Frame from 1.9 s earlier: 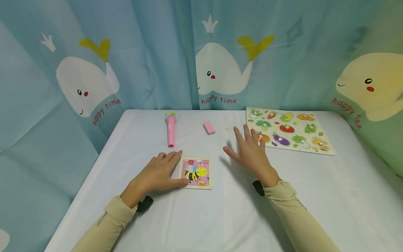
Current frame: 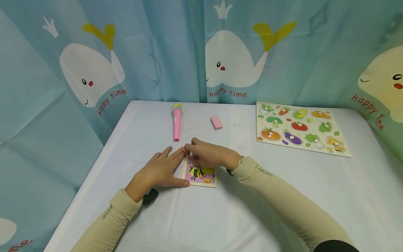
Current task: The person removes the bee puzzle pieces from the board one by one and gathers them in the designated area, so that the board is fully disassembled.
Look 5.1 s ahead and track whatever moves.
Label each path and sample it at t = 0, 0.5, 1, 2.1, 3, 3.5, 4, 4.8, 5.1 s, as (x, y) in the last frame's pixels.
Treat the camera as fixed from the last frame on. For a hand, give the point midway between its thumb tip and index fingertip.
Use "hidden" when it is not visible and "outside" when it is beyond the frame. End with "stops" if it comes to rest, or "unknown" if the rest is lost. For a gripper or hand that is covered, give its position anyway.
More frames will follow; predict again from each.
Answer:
pink corner jigsaw piece: (191, 159) (191, 158) (192, 157) (212, 154) (250, 152) (267, 152) (270, 151) hidden hidden
right hand: (197, 161) (198, 158) (198, 156) (220, 152) (261, 149) (277, 148) (279, 148) (270, 146) (261, 144)

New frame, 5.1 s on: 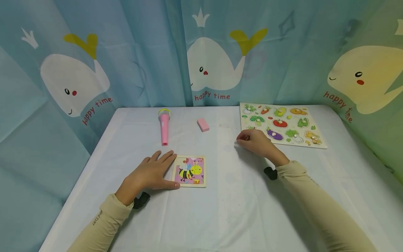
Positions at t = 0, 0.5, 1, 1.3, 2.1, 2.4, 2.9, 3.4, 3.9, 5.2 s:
pink jigsaw piece with red mark: (190, 161) (190, 161) (190, 161) (190, 161) (188, 161) (188, 160) (188, 160) (189, 159) (190, 158) (225, 149)
right hand: (245, 142) (229, 144) (211, 150) (202, 157) (195, 164) (196, 164) (195, 164) (198, 158) (199, 156) (237, 147)

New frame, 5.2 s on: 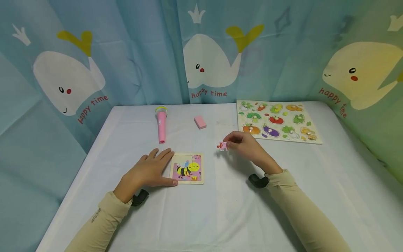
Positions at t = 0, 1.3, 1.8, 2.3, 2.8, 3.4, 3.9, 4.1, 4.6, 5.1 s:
pink jigsaw piece with red mark: (222, 146) (259, 142) (259, 144) stops
right hand: (233, 144) (270, 138) (271, 140) (272, 141) (267, 136) (243, 138) (225, 146) (216, 151) (203, 159) (201, 162)

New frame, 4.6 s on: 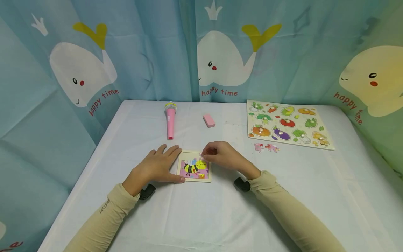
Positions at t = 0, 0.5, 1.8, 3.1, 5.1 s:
pink jigsaw piece with yellow tab: (204, 158) (204, 158) (205, 158) (203, 155) (246, 151)
right hand: (211, 158) (209, 161) (210, 162) (208, 156) (253, 150)

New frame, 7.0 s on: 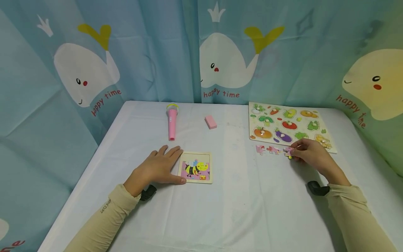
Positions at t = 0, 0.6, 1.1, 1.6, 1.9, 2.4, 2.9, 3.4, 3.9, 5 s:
right hand: (298, 149) (298, 148) (277, 142) (252, 143) (234, 145) (211, 151) (199, 162) (198, 165) stops

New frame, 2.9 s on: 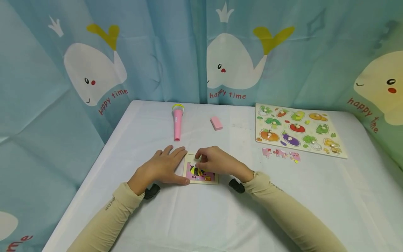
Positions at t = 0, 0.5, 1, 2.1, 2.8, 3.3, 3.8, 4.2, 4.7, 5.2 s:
jigsaw piece with bee stripes: (191, 169) (191, 168) (191, 168) (191, 168) (191, 167) (192, 165) (206, 157) (221, 155) (240, 155) (253, 158)
right hand: (204, 163) (203, 166) (202, 166) (201, 166) (202, 165) (203, 163) (214, 155) (230, 154) (248, 153) (263, 155)

